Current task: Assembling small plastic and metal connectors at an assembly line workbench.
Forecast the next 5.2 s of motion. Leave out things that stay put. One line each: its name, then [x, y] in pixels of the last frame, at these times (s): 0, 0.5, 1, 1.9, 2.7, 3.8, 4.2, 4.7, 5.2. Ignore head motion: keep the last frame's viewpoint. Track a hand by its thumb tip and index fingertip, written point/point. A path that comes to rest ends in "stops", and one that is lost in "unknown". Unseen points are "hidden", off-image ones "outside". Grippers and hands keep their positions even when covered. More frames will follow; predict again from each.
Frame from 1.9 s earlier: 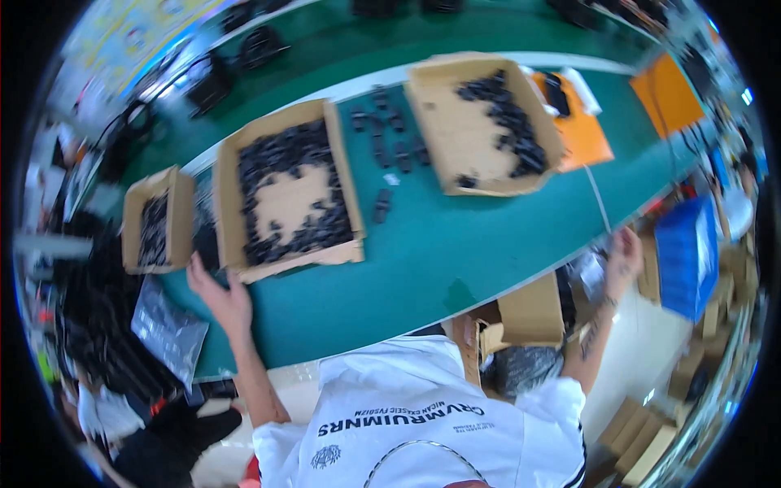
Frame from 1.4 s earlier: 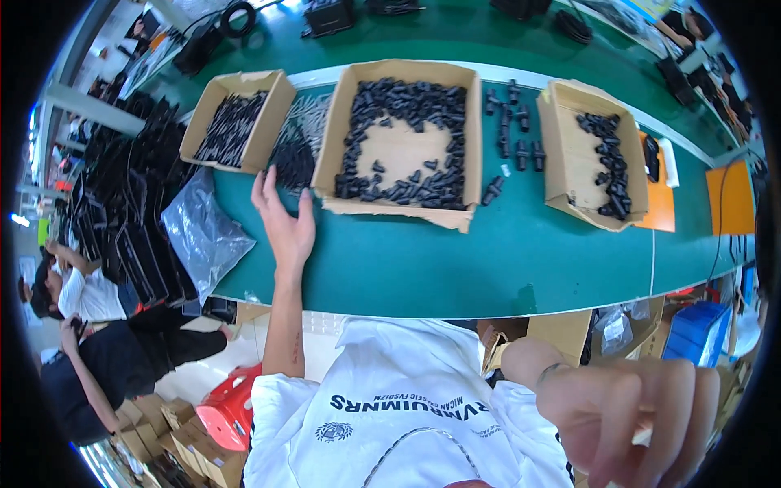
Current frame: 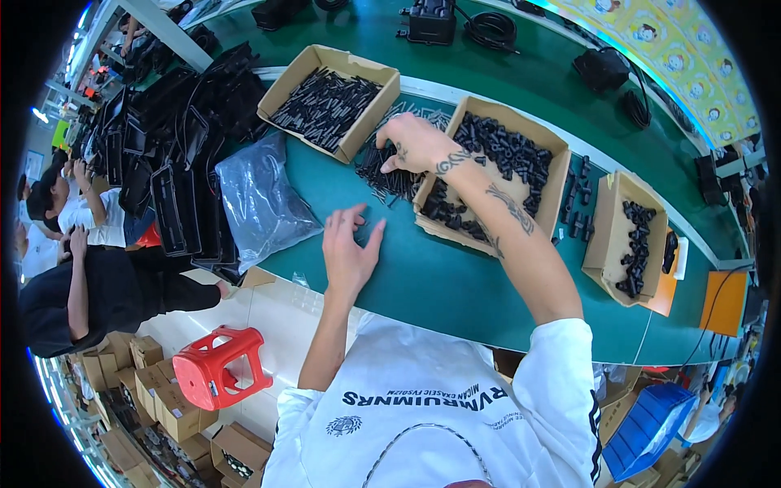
thin black pin: hidden hidden hidden hidden [533, 249] [531, 155] [539, 146] [549, 147] [549, 148]
small metal spring: hidden hidden hidden hidden hidden [498, 156] [509, 139] stops
left hand: [373, 224]/[364, 208] [374, 205]/[372, 198] [377, 200]/[373, 191] [376, 200]/[375, 192] [417, 133]/[417, 123] [494, 149]/[499, 152] [504, 136]/[508, 132] [516, 143]/[519, 134] [512, 138]/[515, 129]
right hand: [388, 167]/[383, 142] [395, 163]/[394, 151] [392, 167]/[392, 151] [403, 151]/[404, 146] [538, 256]/[540, 249] [549, 158]/[554, 143] [556, 152]/[560, 139] [567, 153]/[571, 141] [569, 153]/[574, 141]

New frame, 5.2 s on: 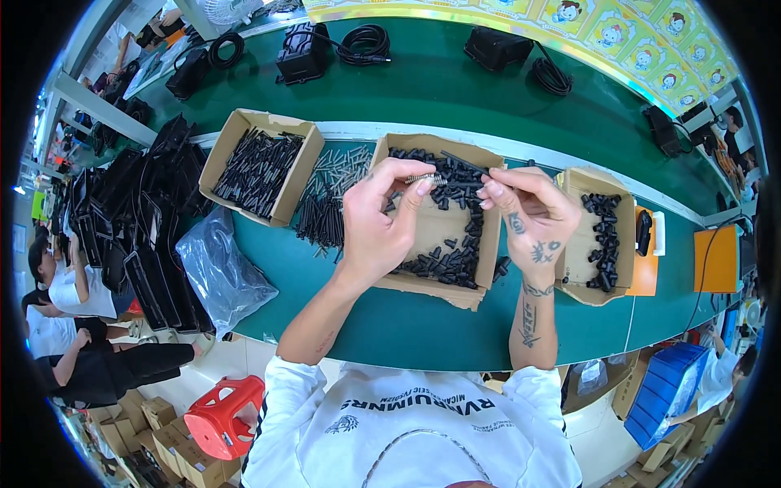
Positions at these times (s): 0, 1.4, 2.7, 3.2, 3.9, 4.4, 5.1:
thin black pin: [465, 184] [465, 187] [477, 196] [463, 216] [442, 202] [445, 198] [450, 197]
small metal spring: [428, 179] [431, 186] [425, 197] [455, 217] [438, 204] [449, 198] [466, 195]
left hand: [425, 181]/[428, 170] [424, 187]/[430, 175] [432, 207]/[426, 191] [440, 217]/[440, 206] [438, 211]/[436, 193] [441, 199]/[444, 186] [413, 180]/[421, 172]
right hand: [489, 184]/[492, 170] [488, 187]/[491, 172] [497, 208]/[500, 191] [477, 220]/[474, 204] [455, 212]/[455, 199] [458, 207]/[458, 192] [478, 198]/[478, 185]

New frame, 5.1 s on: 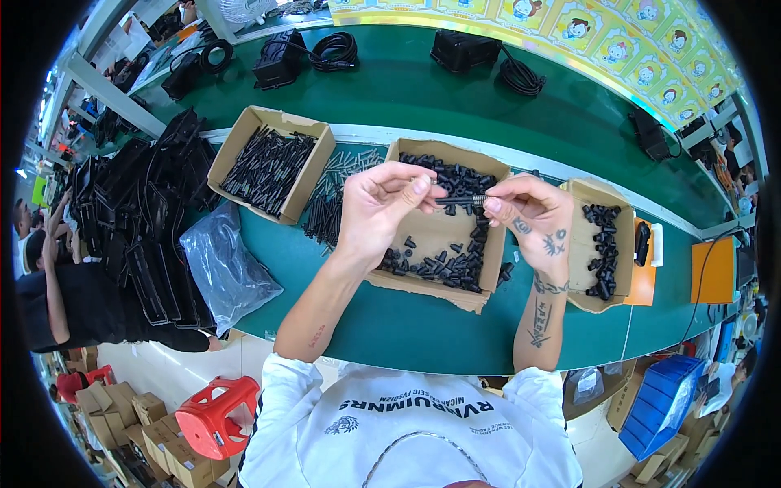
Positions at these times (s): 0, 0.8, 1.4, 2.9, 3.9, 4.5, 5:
thin black pin: [461, 200] [465, 192] [471, 185] hidden hidden hidden hidden
small metal spring: hidden hidden [436, 190] [374, 319] [354, 311] [342, 297] [363, 262]
thin black pin: hidden hidden hidden hidden hidden [306, 204] [373, 255]
left hand: [428, 182]/[434, 175] [428, 188]/[431, 183] [432, 191]/[430, 183] [372, 318]/[380, 310] [351, 313]/[356, 308] [342, 301]/[349, 295] [356, 271]/[359, 254]
right hand: [488, 203]/[488, 190] [494, 199]/[493, 185] [492, 191]/[494, 179] [275, 185]/[276, 179] [337, 211]/[327, 212] [312, 212]/[318, 203] [388, 259]/[377, 253]

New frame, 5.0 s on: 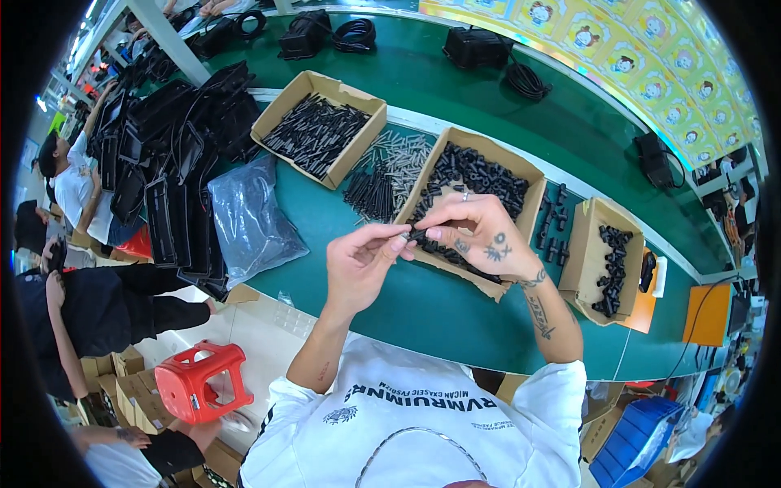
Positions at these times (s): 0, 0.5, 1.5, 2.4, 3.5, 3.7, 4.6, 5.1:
small metal spring: [406, 232] [437, 239] [433, 235] [440, 251] [440, 273] [442, 272] [435, 272] [422, 271]
thin black pin: [417, 227] [459, 234] [491, 227] [450, 252] [450, 270] [450, 270] [422, 271] [418, 270]
left hand: [398, 239]/[403, 224] [436, 246]/[439, 231] [426, 235]/[438, 234] [433, 252]/[439, 250] [429, 274]/[436, 274] [433, 274]/[440, 274] [434, 272]/[433, 264] [407, 264]/[407, 258]
right hand: [431, 233]/[422, 226] [478, 221]/[480, 210] [491, 237]/[484, 233] [470, 268]/[456, 245] [474, 277]/[467, 265] [477, 276]/[467, 263] [442, 285]/[440, 267] [434, 281]/[434, 273]

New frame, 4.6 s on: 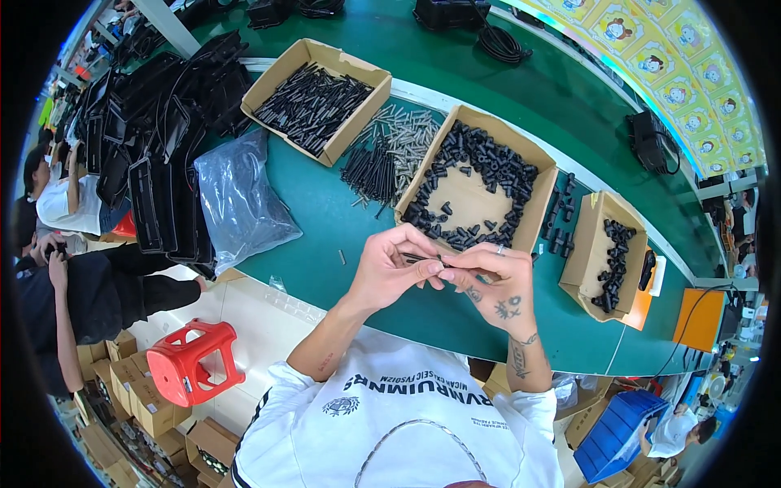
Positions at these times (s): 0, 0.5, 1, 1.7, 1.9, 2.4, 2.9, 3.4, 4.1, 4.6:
small metal spring: [438, 261] [424, 259] [418, 264] [340, 168] hidden hidden hidden hidden hidden hidden
thin black pin: [425, 259] [420, 258] [414, 260] [337, 164] hidden hidden hidden hidden hidden hidden
thin black pin: [379, 210] [379, 210] [379, 210] [379, 210] [379, 210] [379, 210] [379, 210] [382, 203] [378, 269] [401, 290]
left hand: [438, 260]/[436, 251] [408, 251]/[408, 244] [399, 249]/[390, 240] [338, 141]/[336, 129] [317, 112]/[317, 104] [333, 128]/[334, 122] [341, 194]/[341, 190] [378, 215]/[375, 205] [361, 284]/[362, 276] [382, 299]/[385, 292]
right hand: [445, 275]/[444, 256] [437, 270]/[436, 261] [428, 272]/[428, 265] [421, 270]/[420, 264] [427, 283]/[428, 275] [417, 293]/[418, 287] [333, 265]/[337, 249] [388, 282]/[389, 280] [423, 309]/[432, 296] [438, 320]/[441, 313]

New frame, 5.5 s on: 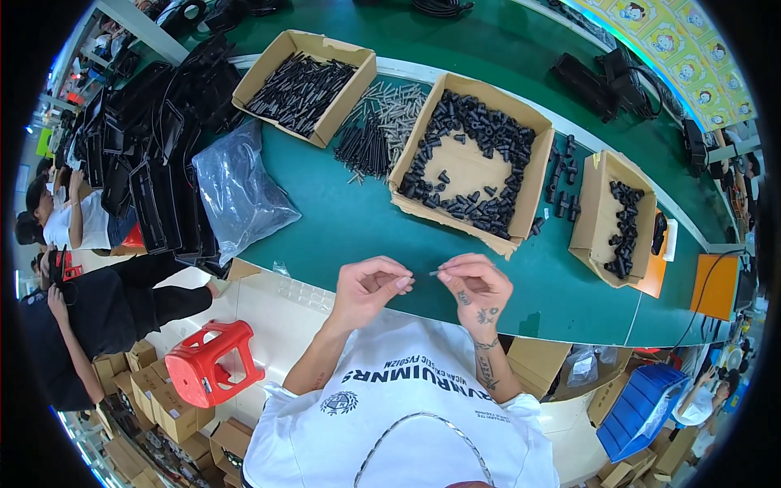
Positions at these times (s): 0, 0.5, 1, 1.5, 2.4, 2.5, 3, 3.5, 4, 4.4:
small metal spring: [434, 273] [417, 284] hidden hidden hidden hidden hidden hidden hidden hidden
black plastic housing with green label: [583, 87] [583, 87] [583, 87] [583, 87] [590, 299] [544, 319] [477, 278] [477, 273] [477, 267] [475, 266]
black plastic T-connector: [537, 226] [537, 226] [537, 226] [537, 226] [537, 226] [537, 226] [532, 229] [515, 287] stops
left hand: [406, 281]/[408, 275] [407, 289]/[413, 278] [264, 99]/[259, 97] [273, 91]/[271, 91] [500, 356]/[535, 364] [478, 331]/[522, 320] [437, 307]/[473, 270] unknown
right hand: [441, 275]/[447, 269] [415, 294]/[420, 279] [434, 265]/[437, 261] [533, 237]/[536, 235] [574, 286]/[571, 300] [529, 290]/[524, 308] [521, 241]/[541, 229] [511, 312]/[520, 289] [511, 310]/[519, 283] [508, 301]/[514, 287]

